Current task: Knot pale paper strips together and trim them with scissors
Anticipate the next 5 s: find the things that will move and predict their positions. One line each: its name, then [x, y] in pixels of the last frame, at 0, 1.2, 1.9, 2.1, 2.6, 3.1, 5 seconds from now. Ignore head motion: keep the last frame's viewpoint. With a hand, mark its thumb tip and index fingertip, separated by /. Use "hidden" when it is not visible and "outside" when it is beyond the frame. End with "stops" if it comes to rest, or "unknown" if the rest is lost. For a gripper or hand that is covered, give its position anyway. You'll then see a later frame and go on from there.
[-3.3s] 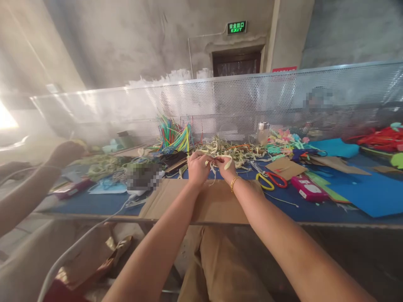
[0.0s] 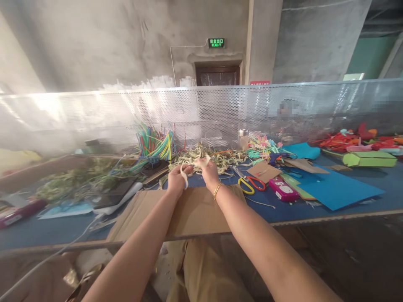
right hand: [197, 161]/[194, 163] [217, 153]/[222, 153] unknown

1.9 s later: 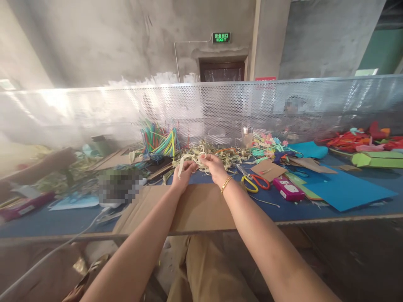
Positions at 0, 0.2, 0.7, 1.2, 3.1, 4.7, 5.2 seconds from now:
pale paper strip: [189, 158] [191, 160] [197, 162] [192, 160] [197, 162] [199, 163] [200, 163]
left hand: [197, 164]/[197, 167] [198, 164]/[196, 166] [198, 164]/[196, 169] [192, 163]/[190, 169] [190, 162]/[188, 166] [199, 167]/[198, 167] [200, 167]/[197, 170]

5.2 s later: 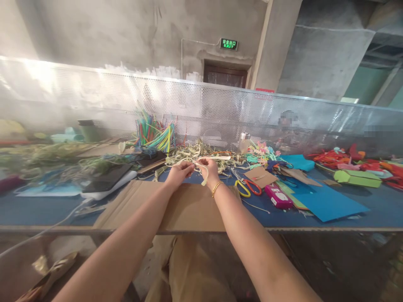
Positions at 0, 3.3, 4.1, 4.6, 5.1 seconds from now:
right hand: [195, 162]/[198, 162] [218, 239]/[219, 235] [198, 166]/[197, 166] [201, 166]/[200, 166] [200, 164]/[201, 168]

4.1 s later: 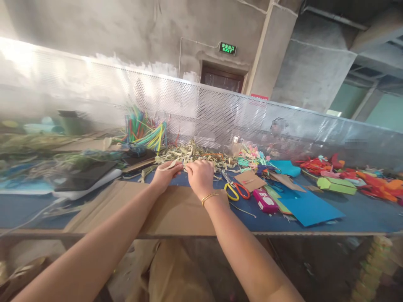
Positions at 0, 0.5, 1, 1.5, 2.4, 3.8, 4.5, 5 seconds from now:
pale paper strip: [181, 164] [182, 164] [188, 169] [189, 169] [193, 173] [189, 170] stops
left hand: [185, 166]/[182, 166] [186, 166]/[182, 168] [188, 168]/[184, 171] [189, 169]/[186, 169] [191, 172]/[192, 169] [186, 166]/[184, 168] stops
right hand: [187, 167]/[186, 168] [191, 168]/[190, 168] [190, 166]/[191, 170] [191, 165]/[192, 173] [197, 163]/[195, 172] [193, 167]/[191, 168] [189, 169]/[189, 171] [190, 168]/[189, 170]

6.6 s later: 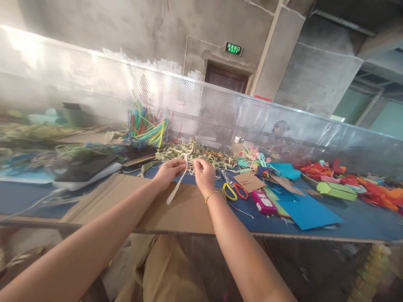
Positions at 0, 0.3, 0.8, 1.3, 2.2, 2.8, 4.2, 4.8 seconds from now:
right hand: [196, 162]/[193, 163] [196, 161]/[192, 166] [191, 163]/[191, 168] [188, 166]/[190, 171] [194, 159]/[191, 168] [189, 167]/[190, 168] [186, 168]/[184, 164] [190, 163]/[192, 166]

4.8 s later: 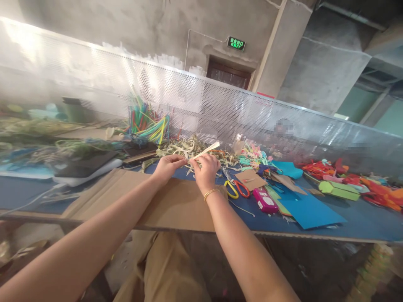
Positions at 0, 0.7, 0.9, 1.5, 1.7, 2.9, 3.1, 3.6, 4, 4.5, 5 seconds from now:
left hand: [189, 162]/[187, 163] [191, 164]/[190, 164] [192, 166]/[189, 164] [191, 164]/[190, 163] [192, 163]/[192, 163] [184, 160]/[183, 162] [186, 162]/[184, 164] [189, 164]/[188, 165] [191, 168]/[189, 167] [191, 170]/[188, 169] [189, 163]/[187, 166]
right hand: [191, 160]/[194, 164] [192, 160]/[192, 163] [192, 159]/[192, 162] [193, 158]/[193, 162] [195, 157]/[194, 162] [190, 163]/[185, 162] [188, 163]/[186, 164] [191, 161]/[192, 162] stops

